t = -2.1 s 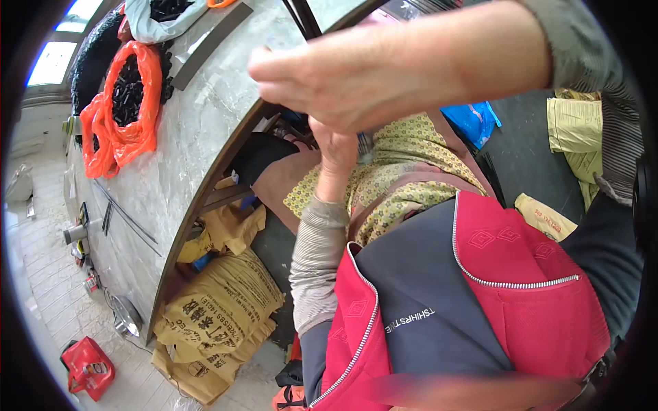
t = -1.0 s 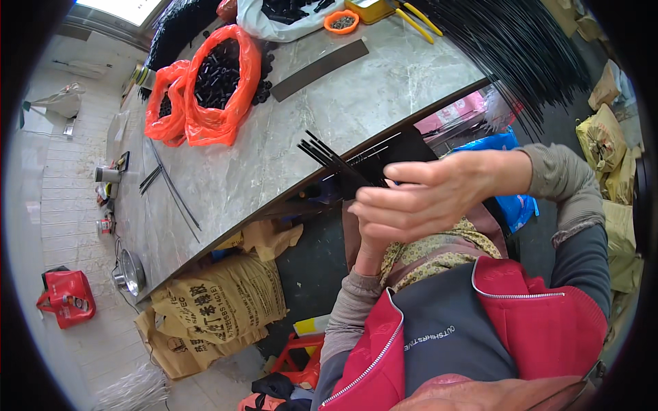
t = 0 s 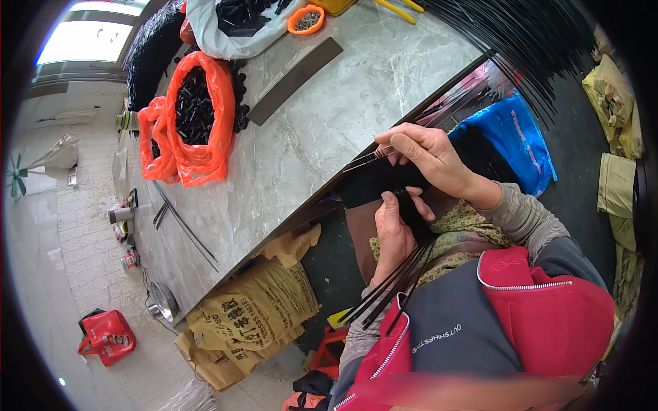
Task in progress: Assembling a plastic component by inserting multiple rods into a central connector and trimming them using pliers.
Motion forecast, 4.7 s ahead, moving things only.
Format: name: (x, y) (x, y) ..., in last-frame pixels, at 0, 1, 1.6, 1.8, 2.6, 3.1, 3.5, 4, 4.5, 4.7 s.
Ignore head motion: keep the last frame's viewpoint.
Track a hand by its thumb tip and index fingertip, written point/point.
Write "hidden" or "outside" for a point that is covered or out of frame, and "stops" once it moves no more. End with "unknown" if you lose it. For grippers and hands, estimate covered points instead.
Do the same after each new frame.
bundle of hinged black rods: (411, 216) (410, 213) (401, 212) (399, 222) (398, 225) (403, 220) stops
left hand: (383, 193)/(419, 191) (439, 240)/(439, 229) (429, 235)/(433, 231) (430, 243)/(434, 237) (330, 207)/(327, 198) (333, 181)/(334, 175) (357, 183)/(337, 164) (361, 184)/(351, 166) (358, 181)/(354, 177) (359, 181)/(355, 175)
right hand: (396, 143)/(380, 140) (385, 175)/(376, 185) (370, 180)/(360, 189) (364, 190)/(357, 199) (369, 194)/(361, 202) (372, 192)/(361, 198) (376, 194)/(368, 200) stops

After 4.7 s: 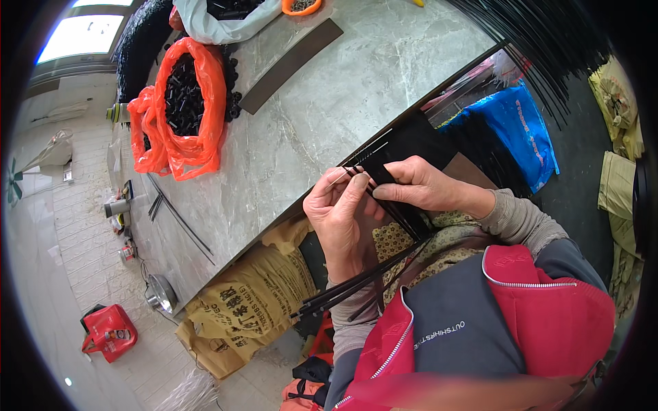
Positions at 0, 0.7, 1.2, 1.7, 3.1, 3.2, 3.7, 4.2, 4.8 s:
left hand: (360, 176)/(355, 170) (354, 181)/(351, 169) (369, 174)/(353, 156) (371, 174)/(365, 172) (333, 177)/(338, 175) (337, 176)/(341, 173) (353, 176)/(343, 163) (354, 178)/(345, 162) (338, 173)/(337, 163)

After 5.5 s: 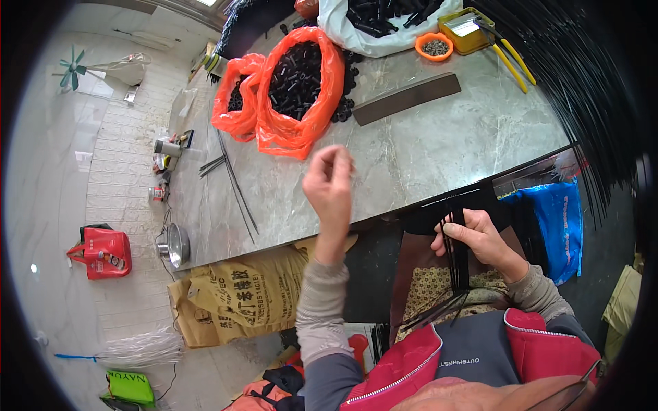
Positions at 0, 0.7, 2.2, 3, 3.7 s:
left hand: (344, 152)/(344, 150) (305, 110)/(302, 104) (417, 206)/(415, 185) stops
right hand: (449, 226)/(441, 231) (445, 226)/(436, 232) (450, 241)/(441, 243) stops

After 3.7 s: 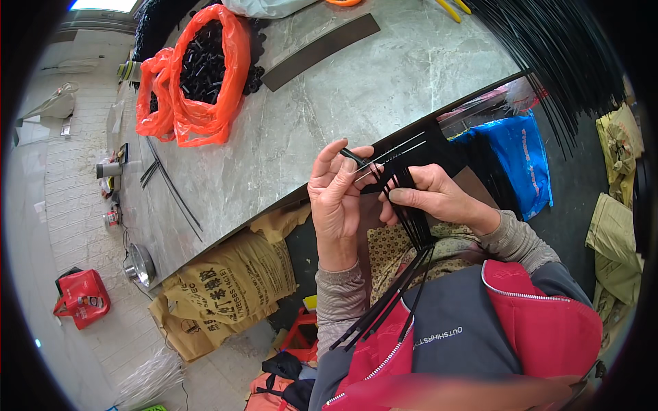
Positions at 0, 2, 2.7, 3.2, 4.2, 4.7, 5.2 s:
small black tubular connector: (354, 157) (358, 158) (354, 159) (352, 165) (350, 169) stops
left hand: (350, 162)/(343, 138) (350, 160)/(358, 151) (358, 182)/(354, 151) (363, 178)/(350, 155) (356, 184)/(341, 160) (357, 183)/(346, 161) (351, 186)/(339, 161)
right hand: (395, 192)/(387, 199) (392, 192)/(383, 195) (387, 191)/(375, 192) (385, 195)/(369, 190) (376, 195)/(365, 181) (375, 189)/(377, 181) (376, 188)/(376, 184)

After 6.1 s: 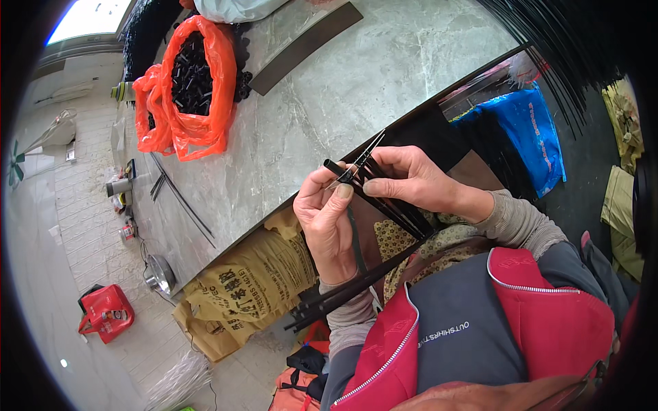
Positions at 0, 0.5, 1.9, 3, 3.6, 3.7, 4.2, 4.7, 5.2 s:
bundle of hinged black rods: (405, 215) (407, 217) (407, 220) (410, 217) (411, 217) (411, 215) (417, 217) (421, 215) (416, 218)
small black tubular connector: (339, 172) (341, 170) (345, 176) (346, 173) (350, 172) (352, 170) (353, 168) (354, 161) (382, 176)
left hand: (345, 187)/(333, 165) (345, 185)/(336, 162) (352, 193)/(339, 172) (350, 188)/(343, 168) (353, 185)/(347, 168) (354, 185)/(348, 167) (357, 184)/(349, 167) (361, 179)/(352, 155) (382, 184)/(375, 138)
right hand: (368, 189)/(366, 184) (370, 189)/(368, 181) (370, 193)/(372, 184) (376, 184)/(376, 179) (378, 185)/(379, 178) (379, 184)/(380, 178) (382, 184)/(387, 177) (384, 181)/(386, 175) (410, 190)/(397, 182)

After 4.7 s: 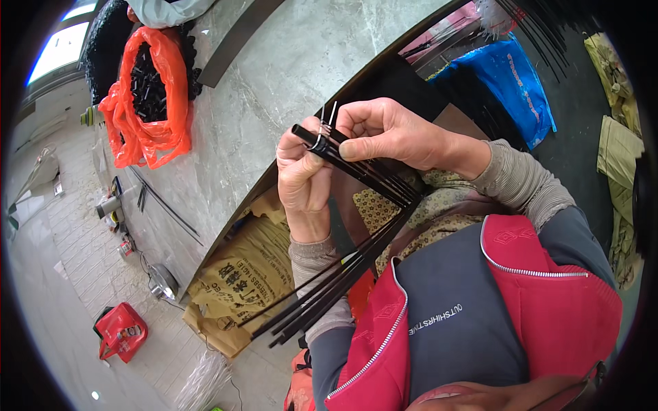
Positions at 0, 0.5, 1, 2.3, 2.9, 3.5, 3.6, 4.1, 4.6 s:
bundle of hinged black rods: (391, 185) (385, 190) (390, 148) (381, 138) (386, 137) (388, 142) (388, 142) (391, 141) (399, 139)
small black tubular connector: (311, 139) (342, 149) (347, 114) (334, 100) (338, 93) (343, 94) (343, 94) (344, 93) (358, 86)
large black flanged plastic sleeve: hidden hidden hidden outside (284, 58) (300, 59) (302, 60) (316, 57) (329, 54)
left hand: (322, 156)/(308, 134) (343, 158)/(330, 112) (264, 52)/(268, 39) (217, 6)/outside (283, 73)/(288, 45) (300, 75)/(303, 49) (302, 76)/(303, 51) (313, 73)/(305, 54) (323, 63)/(324, 31)
right hand: (344, 154)/(348, 148) (373, 161)/(360, 154) (380, 128)/(371, 123) (366, 112)/(358, 112) (366, 108)/(352, 100) (368, 108)/(352, 103) (368, 108)/(352, 104) (370, 104)/(353, 103) (380, 102)/(362, 100)

